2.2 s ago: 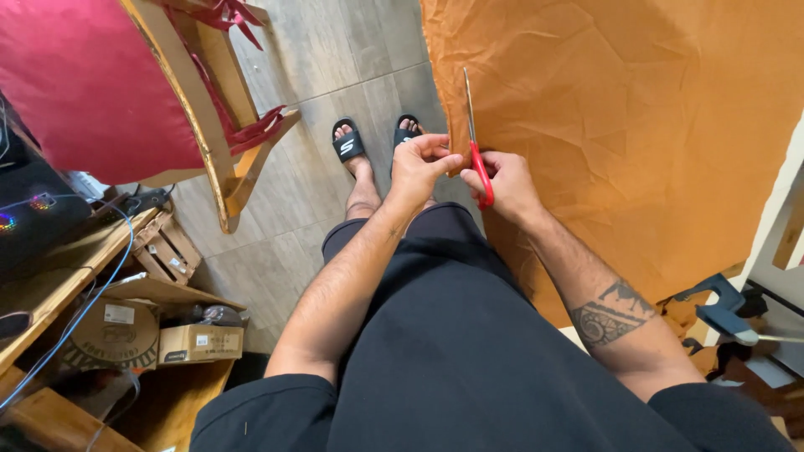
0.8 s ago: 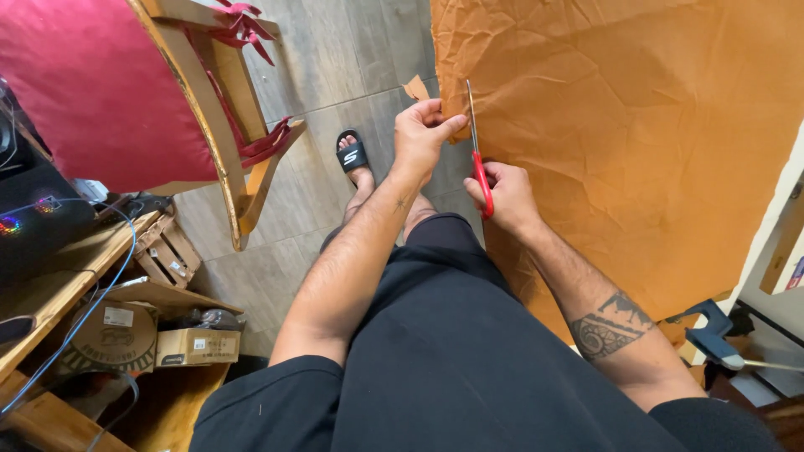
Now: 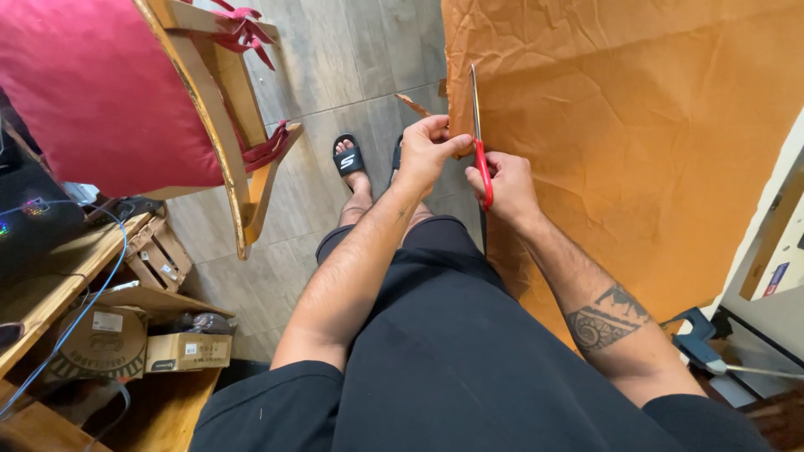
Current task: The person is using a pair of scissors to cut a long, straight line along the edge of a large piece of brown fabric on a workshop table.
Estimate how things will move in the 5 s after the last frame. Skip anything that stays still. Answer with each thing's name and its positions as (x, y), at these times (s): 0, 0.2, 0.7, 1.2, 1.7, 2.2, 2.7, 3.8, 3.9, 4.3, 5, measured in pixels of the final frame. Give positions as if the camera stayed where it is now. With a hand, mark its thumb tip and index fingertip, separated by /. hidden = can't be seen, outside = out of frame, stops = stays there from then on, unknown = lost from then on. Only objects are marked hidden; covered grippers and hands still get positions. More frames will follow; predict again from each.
red-handled scissors: (480, 148) (481, 147) (481, 150) (480, 118) (478, 88) (472, 60) (471, 37) (471, 18) (470, 14) outside outside
large orange-brown fabric piece: (622, 151) (629, 148) (633, 94) (649, 61) (647, 50) (642, 34) (650, 5) outside outside outside outside
long orange-brown fabric strip: (415, 105) (397, 91) (412, 23) (405, 17) (409, 42) (409, 29) (404, 41) outside outside outside outside
left hand: (478, 140)/(465, 120) (473, 86)/(468, 69) (483, 53)/(475, 58) (477, 55)/(458, 80) (472, 64)/(464, 78) (467, 71)/(459, 82) (466, 69)/(460, 77) outside outside outside outside
right hand: (471, 172)/(477, 184) (472, 171)/(473, 181) (471, 174)/(473, 178) (466, 144)/(468, 147) (462, 120)/(469, 129) (457, 94)/(466, 107) (453, 71)/(464, 83) (457, 47)/(460, 59) (457, 46)/(459, 57) (450, 7)/(460, 20) outside

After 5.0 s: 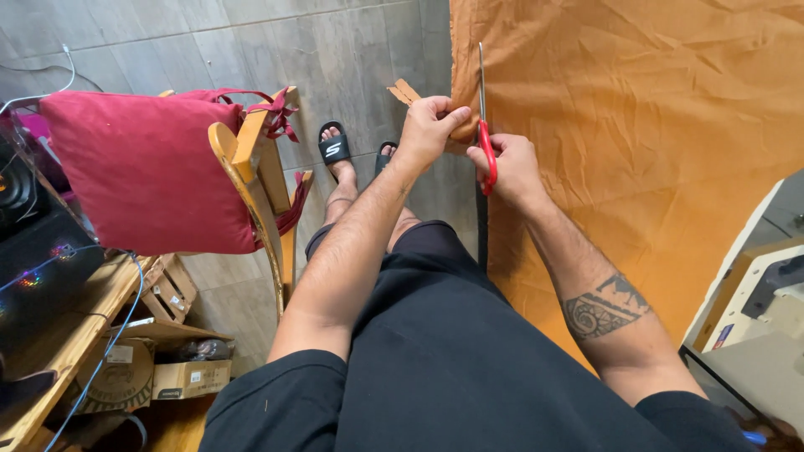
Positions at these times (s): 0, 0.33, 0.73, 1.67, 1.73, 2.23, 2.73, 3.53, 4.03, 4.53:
red-handled scissors: (484, 128) (486, 126) (492, 124) (485, 98) (485, 100) (482, 74) (480, 37) (478, 27) (480, 19) outside
large orange-brown fabric piece: (622, 144) (629, 123) (653, 85) (648, 55) (649, 54) (652, 44) (650, 34) outside outside outside
long orange-brown fabric strip: (406, 94) (394, 89) (402, 28) (395, 18) (395, 16) (397, 19) (392, 24) outside outside outside
left hand: (463, 109)/(461, 115) (478, 104)/(473, 104) (490, 11)/(485, 3) (474, 50)/(465, 61) (474, 49)/(465, 60) (477, 50)/(464, 63) (470, 64)/(457, 75) outside outside outside
right hand: (468, 152)/(474, 161) (473, 153)/(476, 160) (479, 154)/(479, 159) (471, 126)/(475, 131) (473, 127)/(477, 134) (468, 101)/(474, 111) (465, 66)/(471, 78) (466, 57)/(469, 68) (467, 50)/(467, 59) (466, 22)/(481, 36)

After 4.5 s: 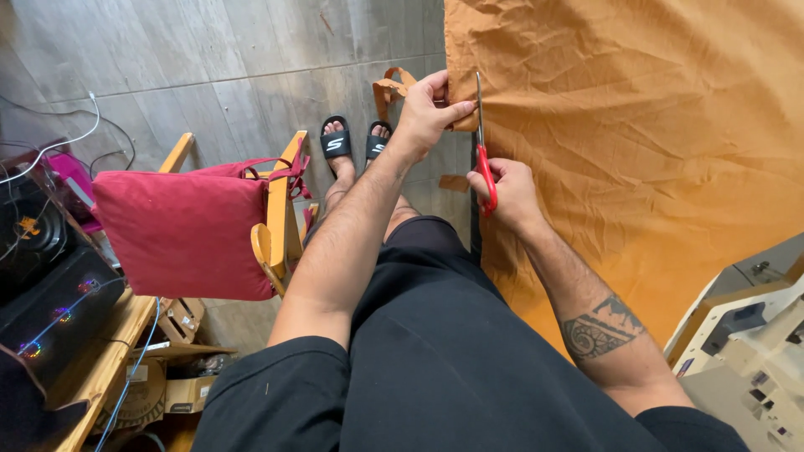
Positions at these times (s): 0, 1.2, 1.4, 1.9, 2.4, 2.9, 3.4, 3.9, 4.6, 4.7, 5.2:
red-handled scissors: (481, 151) (479, 128) (480, 104) (478, 102) (478, 96) (473, 74) (475, 40) (480, 42) (478, 23) (478, 22) outside
large orange-brown fabric piece: (628, 157) (633, 139) (630, 138) (630, 126) (631, 125) (629, 118) (638, 111) (673, 71) (671, 49) (676, 52) (673, 60)
long orange-brown fabric strip: (392, 88) (390, 81) (389, 78) (385, 67) (384, 16) (373, 26) (377, 22) (388, 5) outside outside outside
left hand: (477, 106)/(472, 86) (480, 107)/(475, 81) (479, 109)/(473, 91) (481, 103)/(474, 85) (466, 14)/(457, 29) (460, 15)/(454, 32) (463, 19)/(445, 40) outside/(454, 2) outside outside outside
right hand: (470, 176)/(482, 190) (461, 149)/(470, 166) (460, 127)/(469, 144) (464, 129)/(468, 143) (464, 123)/(469, 133) (461, 104)/(474, 120) (459, 72)/(475, 90) (464, 68)/(468, 84) (463, 51)/(463, 57) (464, 50)/(465, 56) (462, 20)/(464, 30)

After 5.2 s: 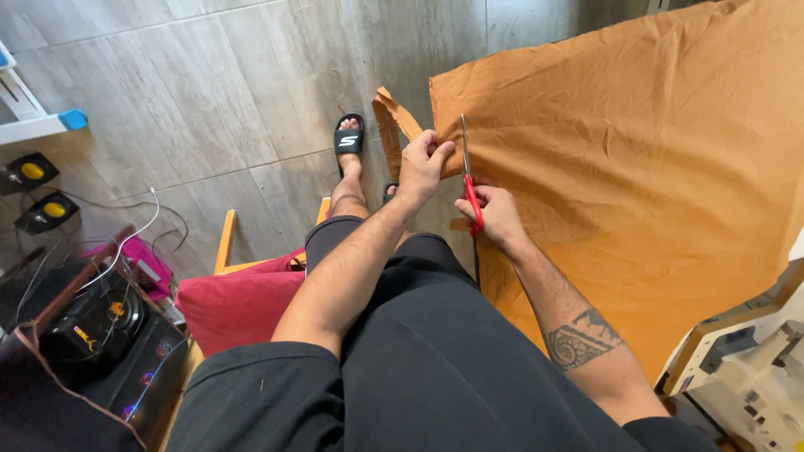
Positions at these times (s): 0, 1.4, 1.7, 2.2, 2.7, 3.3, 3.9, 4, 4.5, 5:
red-handled scissors: (469, 182) (459, 133) (458, 118) (517, 105) (487, 181) (670, 26) (394, 169) (373, 186) (380, 247) (440, 285)
large orange-brown fabric piece: (628, 195) (636, 186) (641, 182) (654, 231) (654, 231) (654, 231) (654, 231) (654, 231) (606, 179) (620, 226)
long orange-brown fabric strip: (391, 116) (379, 115) (377, 116) (386, 100) outside outside outside stops
left hand: (450, 143)/(446, 147) (445, 144)/(443, 147) (446, 144)/(445, 147) (398, 93)/(397, 92) unknown
right hand: (460, 203)/(462, 204) (448, 153)/(456, 167) (447, 139)/(458, 154) (477, 115)/(483, 90) (462, 220)/(467, 215) (638, 23)/(647, 16) (366, 150)/(386, 161) (346, 164)/(365, 175) (367, 231)/(377, 232) (431, 271)/(434, 270)

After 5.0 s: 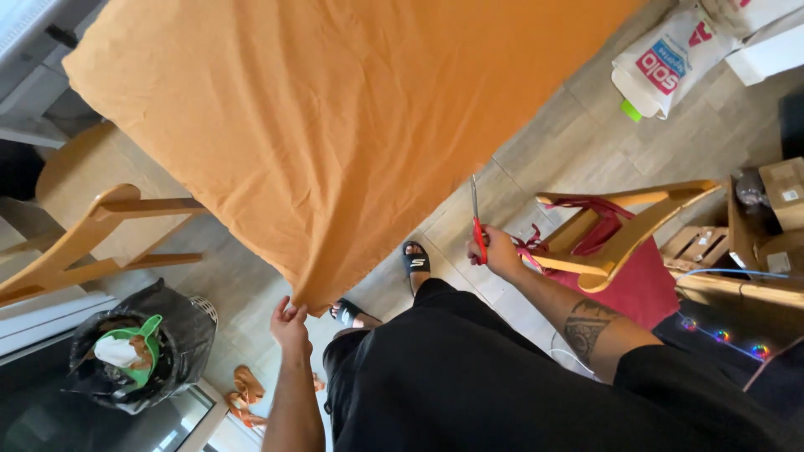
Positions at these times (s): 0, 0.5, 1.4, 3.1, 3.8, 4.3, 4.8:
red-handled scissors: (477, 225) (442, 244) (417, 271) (490, 371) (561, 357) (630, 228) (745, 17)
large orange-brown fabric piece: (339, 107) (343, 61) (321, 25) hidden (357, 45) stops
left hand: (305, 303)/(284, 295) (220, 194)/(215, 191) (104, 61)/(103, 69) unknown
right hand: (467, 248)/(468, 236) (430, 240)/(436, 240) (407, 255)/(429, 266) (470, 363)/(485, 368) (543, 349)/(558, 348) (614, 219)/(625, 218) (722, 27)/(728, 28)

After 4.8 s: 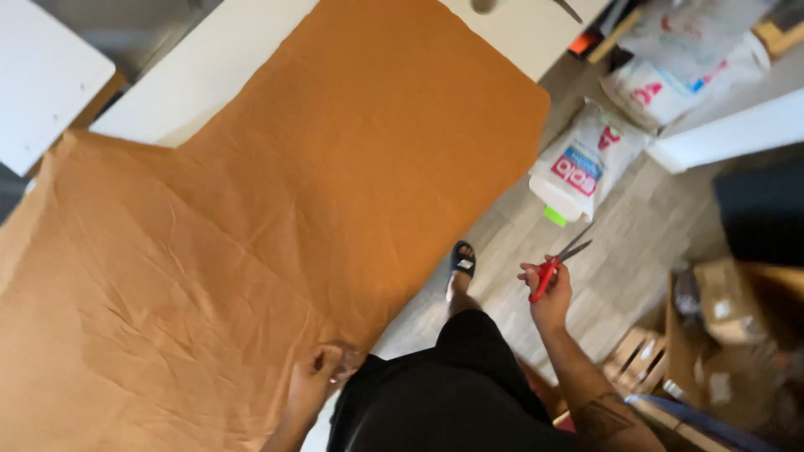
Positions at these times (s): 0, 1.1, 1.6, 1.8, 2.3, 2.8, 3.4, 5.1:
red-handled scissors: (554, 262) outside outside (362, 9) (419, 45) (413, 88) (436, 111) (417, 188)
large orange-brown fabric piece: (264, 232) (295, 242) (330, 229) (335, 234) (352, 264) (342, 274) (346, 269) (287, 263)
left hand: (338, 359)/(344, 364) (464, 235)/(461, 239) (470, 216)/(457, 243) (477, 234)/(466, 256) (493, 292)/(472, 309) (459, 366)/(456, 354) (429, 367)/(415, 386) unknown
right hand: (532, 274)/(543, 267) outside (351, 19)/(347, 4) (372, 29)/(370, 15) (425, 68)/(429, 52) (412, 109)/(414, 97) (440, 138)/(434, 114) (405, 205)/(417, 188)

